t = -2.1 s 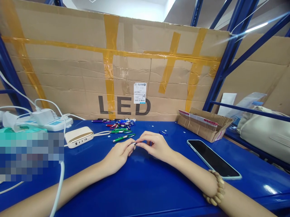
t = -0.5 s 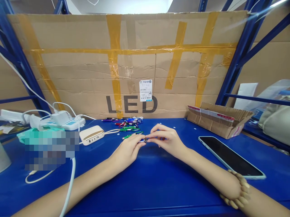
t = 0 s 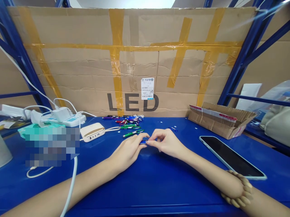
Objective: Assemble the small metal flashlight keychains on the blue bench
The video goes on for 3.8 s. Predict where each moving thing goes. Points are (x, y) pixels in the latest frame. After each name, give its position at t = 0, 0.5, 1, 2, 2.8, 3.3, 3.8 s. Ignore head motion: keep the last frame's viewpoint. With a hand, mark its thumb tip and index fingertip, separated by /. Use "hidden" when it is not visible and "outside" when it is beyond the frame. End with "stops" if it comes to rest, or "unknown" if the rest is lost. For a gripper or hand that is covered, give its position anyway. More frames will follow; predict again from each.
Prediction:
blue metal barrel: (144, 142) (144, 140) (143, 137) (142, 134) (141, 144) (136, 143) hidden
black metal barrel: hidden hidden hidden hidden hidden (167, 111) (149, 132)
left hand: (145, 144)/(150, 139) (144, 141)/(148, 137) (145, 139)/(147, 135) (143, 140)/(144, 137) (145, 150)/(144, 149) (141, 145)/(146, 142) (141, 130)/(139, 137)
right hand: (146, 142)/(149, 145) (145, 140)/(156, 147) (146, 135)/(148, 143) (183, 109)/(182, 109) unknown

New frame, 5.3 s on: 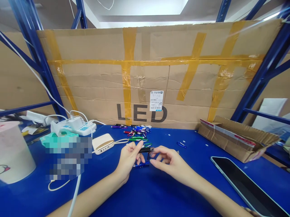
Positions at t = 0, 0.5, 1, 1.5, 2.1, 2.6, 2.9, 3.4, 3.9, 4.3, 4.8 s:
black metal barrel: (145, 150) (148, 146) (147, 151) (147, 153) (147, 155) (147, 154) hidden hidden hidden (145, 161) (148, 167)
black cap with silver clip: (152, 149) (155, 146) (154, 151) (153, 152) (154, 153) (152, 154) (152, 156) (152, 158) (151, 156) (150, 153) (148, 155)
left hand: (145, 140)/(136, 154) (151, 146)/(147, 146) (150, 146)/(148, 154) (150, 147)/(148, 156) (148, 146)/(148, 157) (148, 147)/(147, 157) (149, 149)/(146, 159) (149, 150)/(145, 162) (148, 150)/(145, 162) (154, 162)/(150, 164) (151, 182)/(150, 173)
right hand: (150, 162)/(149, 155) (156, 147)/(153, 145) (155, 148)/(155, 158) (154, 152)/(151, 141) (153, 155)/(147, 151) (151, 158)/(144, 149) (151, 157)/(145, 149) (153, 160)/(145, 153) (152, 157)/(145, 151) (155, 158)/(146, 150) (154, 160)/(147, 153)

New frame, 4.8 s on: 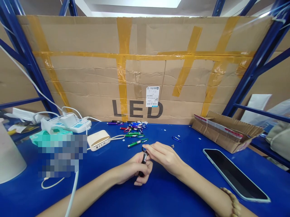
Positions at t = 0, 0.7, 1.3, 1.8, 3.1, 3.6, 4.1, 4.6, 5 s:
black metal barrel: (144, 160) (146, 159) (141, 153) (141, 152) (136, 145) stops
black cap with silver clip: (145, 149) (155, 136) (157, 143) (158, 147) (151, 145) stops
left hand: (147, 174)/(146, 166) (155, 172)/(151, 162) (151, 155)/(146, 151) (151, 153)/(145, 152) (151, 145)/(139, 144) (146, 145)/(138, 143) (147, 143)/(138, 143) (147, 144)/(138, 142) (148, 146)/(138, 143)
right hand: (150, 153)/(143, 147) (155, 136)/(151, 133) (156, 144)/(151, 141) (155, 149)/(153, 149) (152, 144)/(149, 144) (151, 143)/(148, 140) (150, 144)/(146, 141) (149, 150)/(143, 142) (152, 146)/(146, 138)

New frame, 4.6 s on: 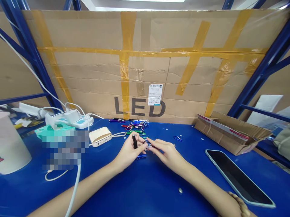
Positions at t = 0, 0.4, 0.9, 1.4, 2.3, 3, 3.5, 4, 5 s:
black cap with silver clip: (149, 145) (150, 144) (149, 143) (147, 144) (148, 143) (147, 144) (161, 137) (233, 118) hidden
left hand: (149, 142)/(139, 140) (149, 145)/(139, 141) (147, 147)/(140, 144) (145, 144)/(139, 144) (146, 143)/(139, 145) (149, 150)/(140, 145) (152, 151)/(138, 143) (152, 151)/(139, 144) (151, 148)/(139, 143)
right hand: (150, 148)/(144, 140) (153, 145)/(147, 136) (153, 146)/(145, 137) (152, 147)/(144, 137) (150, 147)/(146, 142) (150, 147)/(146, 143) (162, 140)/(159, 139) (235, 119)/(235, 116) (189, 214)/(173, 190)

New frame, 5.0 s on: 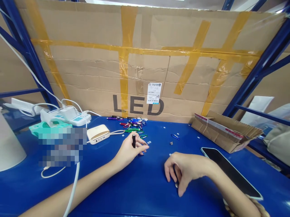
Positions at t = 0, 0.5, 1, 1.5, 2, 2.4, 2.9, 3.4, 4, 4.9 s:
black metal barrel: (134, 141) (134, 141) (132, 140) (133, 139) (134, 141) (133, 140) (134, 141) (137, 144) (177, 132) (226, 118)
small metal battery stack: (171, 143) (171, 143) (171, 143) (171, 143) (171, 143) (174, 135) hidden hidden hidden hidden
small silver LED module: hidden (145, 144) (145, 141) hidden hidden hidden hidden hidden (141, 139) hidden
left hand: (149, 145)/(137, 140) (150, 145)/(137, 139) (148, 142)/(136, 138) (147, 140)/(136, 139) (148, 143)/(137, 140) (147, 143)/(136, 140) (149, 145)/(137, 141) (152, 149)/(141, 144) (144, 140)/(144, 141) (148, 146)/(147, 141)
right hand: (185, 207)/(170, 185) (164, 159)/(164, 158) (167, 152)/(162, 152) (206, 118)/(203, 117) (186, 127)/(185, 125) (176, 132)/(176, 133) (212, 116)/(213, 114) (150, 152)/(144, 149) (155, 141)/(152, 141) (219, 118)/(219, 122)

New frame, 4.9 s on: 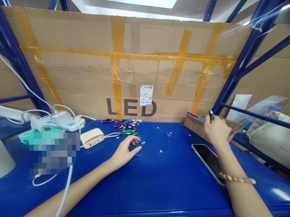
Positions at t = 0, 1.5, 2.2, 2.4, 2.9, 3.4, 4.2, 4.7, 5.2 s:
blue metal barrel: (137, 155) hidden (140, 151) (138, 147) (137, 150) (136, 147) (140, 150) (139, 146) (138, 149)
small silver LED module: hidden (148, 142) (145, 146) (144, 147) (144, 149) (143, 146) hidden hidden (144, 149)
left hand: (141, 146)/(140, 142) (144, 152)/(141, 150) (141, 152)/(144, 151) (142, 149)/(146, 146) (143, 150)/(146, 150) (140, 148)/(143, 143) (140, 151)/(147, 147) (140, 147)/(145, 145) (142, 149)/(147, 151)
right hand: (205, 116)/(206, 120) (146, 145)/(146, 140) (142, 150)/(144, 143) (143, 145)/(143, 141) (148, 147)/(144, 149) (141, 147)/(144, 150) (143, 149)/(144, 153) (142, 144)/(144, 148) (148, 149)/(143, 149)

